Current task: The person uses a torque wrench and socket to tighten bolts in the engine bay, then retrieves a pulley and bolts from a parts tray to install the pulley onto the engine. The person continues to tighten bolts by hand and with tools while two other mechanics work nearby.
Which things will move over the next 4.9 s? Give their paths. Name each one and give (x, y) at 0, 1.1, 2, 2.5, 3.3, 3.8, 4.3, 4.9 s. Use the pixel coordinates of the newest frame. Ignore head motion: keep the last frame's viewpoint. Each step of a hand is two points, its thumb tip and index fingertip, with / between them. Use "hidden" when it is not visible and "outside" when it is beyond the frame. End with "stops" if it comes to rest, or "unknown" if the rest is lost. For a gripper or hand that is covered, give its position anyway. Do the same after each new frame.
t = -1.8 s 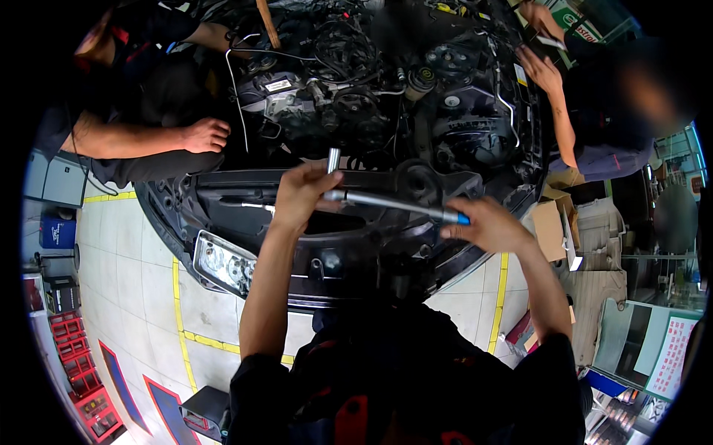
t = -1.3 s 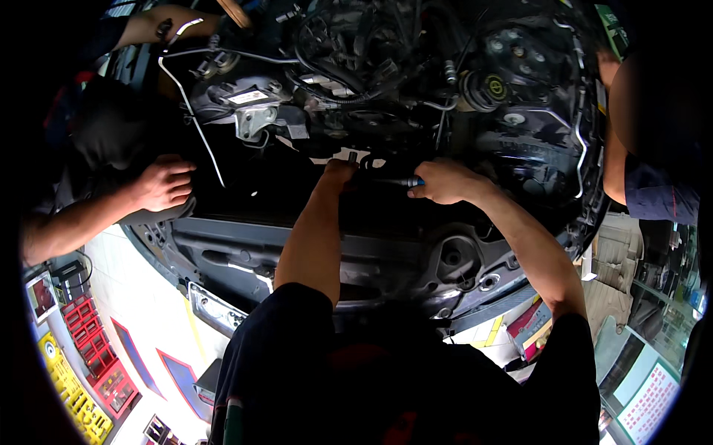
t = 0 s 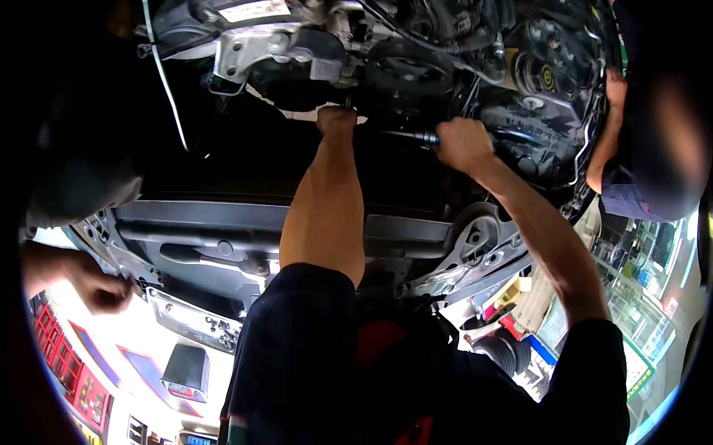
torque wrench with blue handle and socket: (401, 133) (396, 134) (395, 141) (400, 135) (399, 132) (398, 135) (383, 130) (394, 135)
left hand: (351, 105)/(352, 120) (358, 121)/(355, 121) (351, 123)/(349, 125) (354, 112)/(352, 116) (350, 113)/(346, 115) (352, 112)/(348, 114) (336, 125)/(334, 118) (342, 118)/(340, 118)
right hand: (446, 148)/(447, 143) (433, 150)/(436, 143) (434, 153)/(439, 146) (439, 147)/(444, 140) (434, 147)/(441, 139) (436, 147)/(442, 140) (426, 144)/(432, 135) (430, 144)/(432, 135)

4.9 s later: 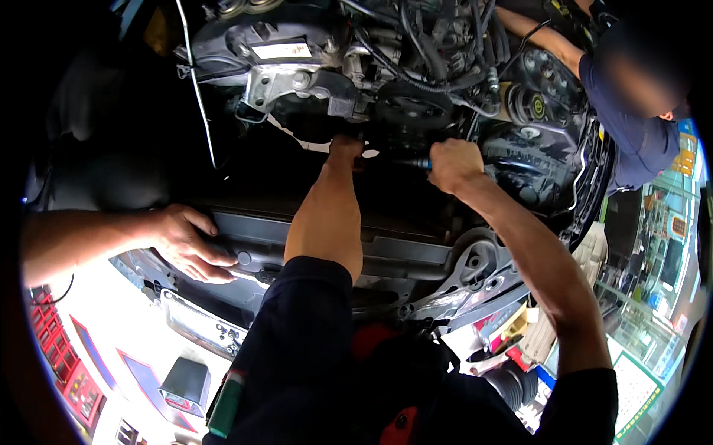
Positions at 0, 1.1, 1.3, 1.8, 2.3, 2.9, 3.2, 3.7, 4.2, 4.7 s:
torque wrench with blue handle and socket: (405, 161) (494, 211) (501, 225) (354, 375) outside outside outside hidden hidden hidden
white and green marker pen: hidden hidden hidden hidden (445, 394) (445, 394) (445, 394) (433, 399) (409, 407) (343, 424)
green marker cap: (226, 407) (226, 407) (226, 407) (226, 407) (226, 407) (226, 407) (226, 407) (250, 400) (273, 392) (296, 384)
left hand: (358, 142)/(356, 142) (344, 136)/(339, 145) (353, 130)/(347, 136) (359, 430)/(363, 390) outside outside outside (295, 426)/(292, 424) (332, 387)/(324, 383) (327, 425)/(314, 420)
right hand: (438, 170)/(440, 162) (526, 237)/(537, 240) (536, 259)/(546, 262) (404, 395)/(418, 379) outside outside outside outside outside (345, 435)/(341, 423)

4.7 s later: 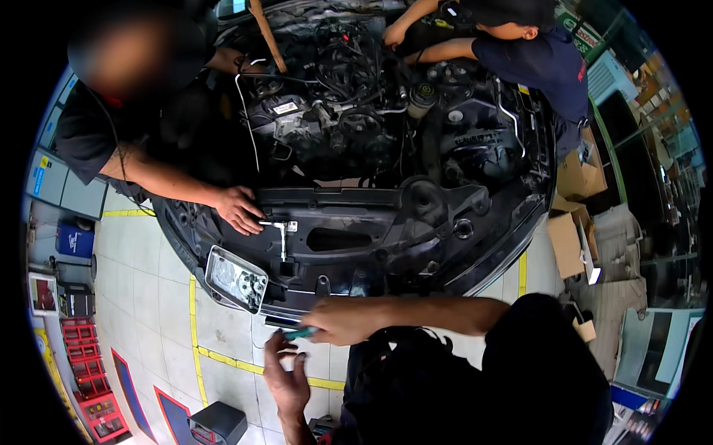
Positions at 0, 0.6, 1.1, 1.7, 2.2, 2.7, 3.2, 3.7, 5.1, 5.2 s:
white and green marker pen: (312, 330) (359, 281) (372, 181) (365, 180) (362, 179) (364, 172) (377, 244) (321, 425) outside outside
green marker cap: (294, 334) (344, 288) (356, 273) (364, 286) (364, 287) (363, 283) (328, 280) (314, 428) outside outside
left hand: (303, 349)/(290, 332) (326, 274)/(320, 275) (340, 260)/(336, 260) (345, 262)/(340, 261) (345, 262)/(340, 260) (346, 262)/(340, 260) (327, 286)/(323, 274) (322, 438)/(311, 435) outside outside
right hand: (311, 343)/(312, 335) (344, 270)/(363, 262) (359, 173)/(363, 184) (356, 178)/(364, 185) (354, 176)/(362, 186) (356, 171)/(362, 177) (379, 251)/(371, 237) (332, 422)/(317, 421) unknown

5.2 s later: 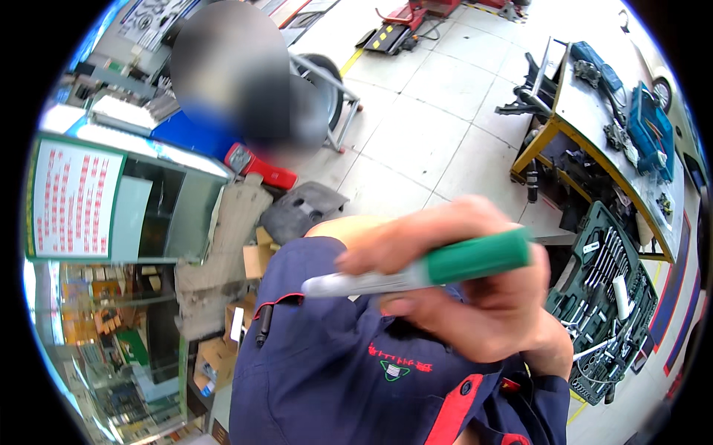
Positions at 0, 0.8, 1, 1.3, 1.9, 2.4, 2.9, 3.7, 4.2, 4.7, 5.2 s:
white and green marker pen: (396, 278) (512, 31) (518, 11) outside hidden hidden hidden hidden hidden hidden hidden
green marker cap: (477, 257) (530, 36) (529, 16) outside hidden hidden hidden hidden hidden hidden hidden
large metal pulley with holes: hidden (639, 91) (639, 91) (639, 91) (637, 97) (641, 87) (619, 66) (616, 73) (616, 76) (629, 78) (632, 78)
small black idler pulley: hidden (646, 91) (646, 91) (646, 91) (646, 91) (651, 93) (650, 117) stops
gray belt tensioner arm with black wheel: hidden hidden hidden hidden hidden (640, 90) (640, 90) (638, 85) (655, 98) (651, 77) (646, 79)
left hand: (413, 257)/(409, 252) (497, 122)/(492, 121) (555, 76)/(553, 75) (618, 74)/(617, 69) (628, 91)/(631, 90) (630, 80)/(636, 82) (608, 59)/(612, 57) (608, 69)/(610, 65) (607, 70)/(609, 68) (623, 73)/(621, 77) (630, 75)/(622, 85)
right hand: (392, 306)/(397, 270) (539, 34)/outside (602, 84)/(601, 70) (633, 145)/(633, 143) (648, 101)/(654, 99) (651, 95)/(653, 95) (650, 120)/(653, 120) (637, 97)/(639, 98) (656, 111)/(658, 110) (653, 96)/(654, 95) (645, 96)/(647, 98)

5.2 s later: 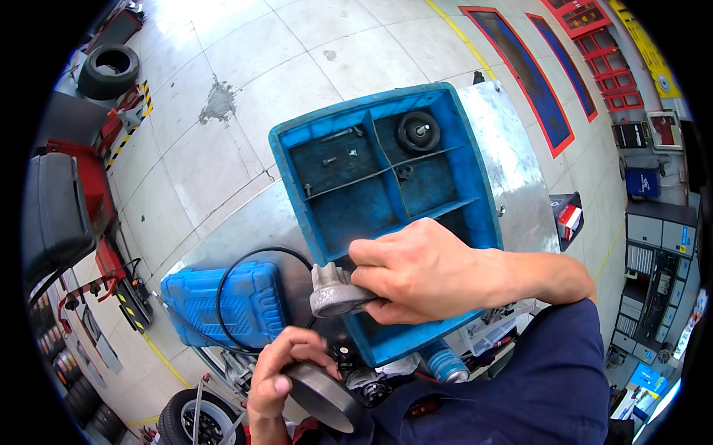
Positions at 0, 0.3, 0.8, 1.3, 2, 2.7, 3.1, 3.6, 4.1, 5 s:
large metal pulley with holes: (321, 397) (343, 398) (333, 415) (322, 408) (339, 211) outside outside outside outside outside
gray belt tensioner arm with black wheel: (345, 296) (327, 339) (329, 361) (312, 368) (323, 165) outside hidden hidden hidden hidden
small bunch of pulley bolts: (340, 157) (340, 157) (340, 157) (310, 165) (526, 217) outside outside outside outside outside
left hand: (305, 376)/(306, 315) (341, 347)/(313, 294) (318, 362)/(315, 329) (303, 359)/(298, 331) (303, 142)/(292, 145) outside outside outside outside outside
right hand: (380, 303)/(388, 285) (361, 341)/(356, 316) (357, 145)/(359, 145) (315, 192)/(307, 182) (522, 190)/(503, 170) outside outside outside outside outside

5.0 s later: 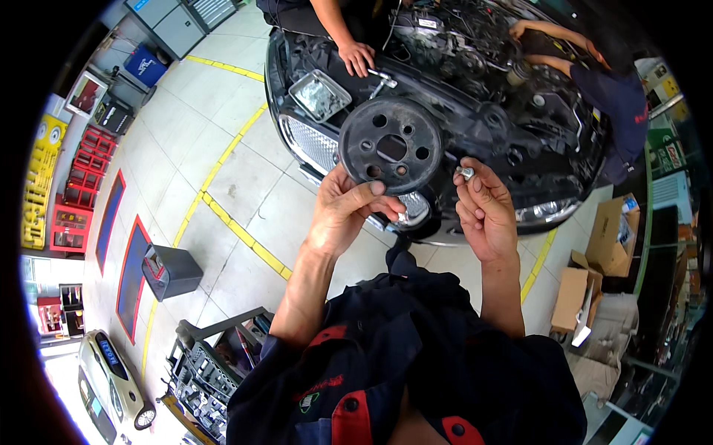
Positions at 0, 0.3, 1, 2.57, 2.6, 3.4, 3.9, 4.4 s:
large metal pulley with holes: (391, 147) (394, 85) (397, 28) (442, 81) stops
small bunch of pulley bolts: (466, 172) (474, 118) (400, 20) (442, 95) (440, 95) (445, 86) stops
left hand: (377, 183)/(384, 169) (368, 100)/(380, 97) (375, 35)/(388, 25) (430, 81)/(443, 78) (431, 81)/(444, 78) (440, 73)/(447, 68) stops
right hand: (477, 180)/(464, 160) (484, 121)/(469, 112) (403, 29)/(412, 16) (441, 92)/(438, 92) (440, 92)/(438, 93) (444, 83)/(440, 85) stops

